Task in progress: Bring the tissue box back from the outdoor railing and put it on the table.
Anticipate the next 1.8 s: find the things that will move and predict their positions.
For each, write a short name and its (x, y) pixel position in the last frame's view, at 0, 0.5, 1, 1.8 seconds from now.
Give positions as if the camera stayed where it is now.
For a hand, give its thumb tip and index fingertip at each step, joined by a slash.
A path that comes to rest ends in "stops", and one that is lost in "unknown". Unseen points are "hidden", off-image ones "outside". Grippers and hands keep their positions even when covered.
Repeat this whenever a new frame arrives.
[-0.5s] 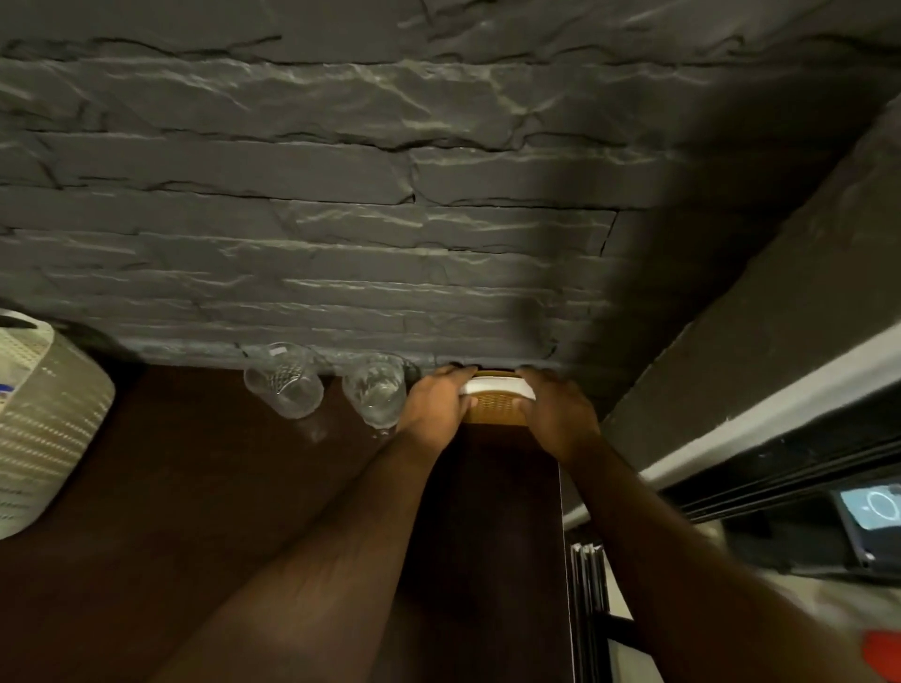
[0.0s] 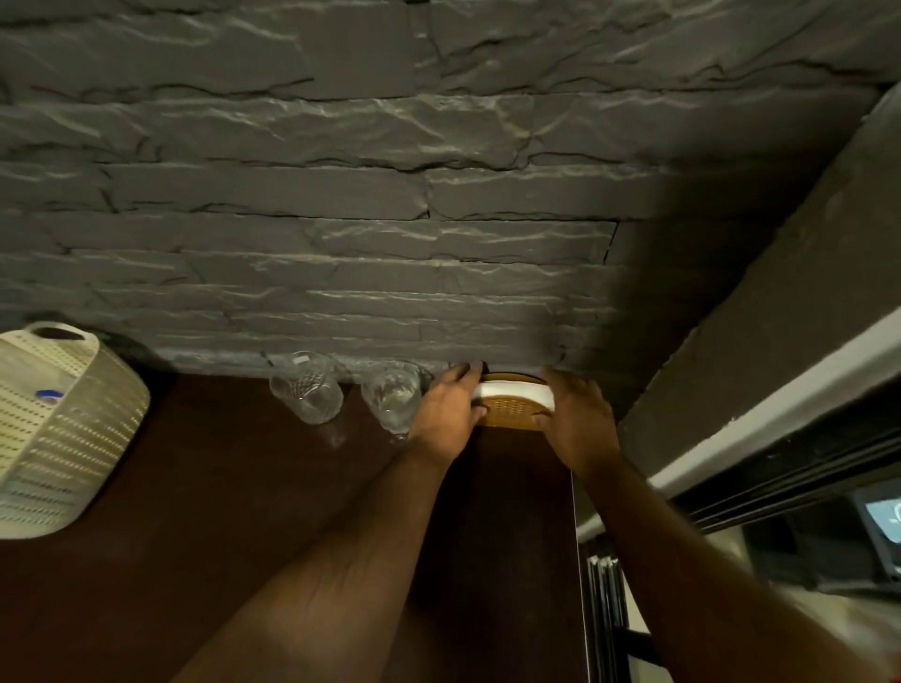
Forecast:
wooden tissue holder with white tissues: (511, 401) (537, 403) stops
left hand: (479, 408)/(474, 358) (362, 391)/(363, 359) (298, 395)/(317, 389) (317, 411)/(327, 394)
right hand: (535, 418)/(546, 372) (427, 417)/(434, 388) (391, 412)/(389, 406) (389, 419)/(389, 398)

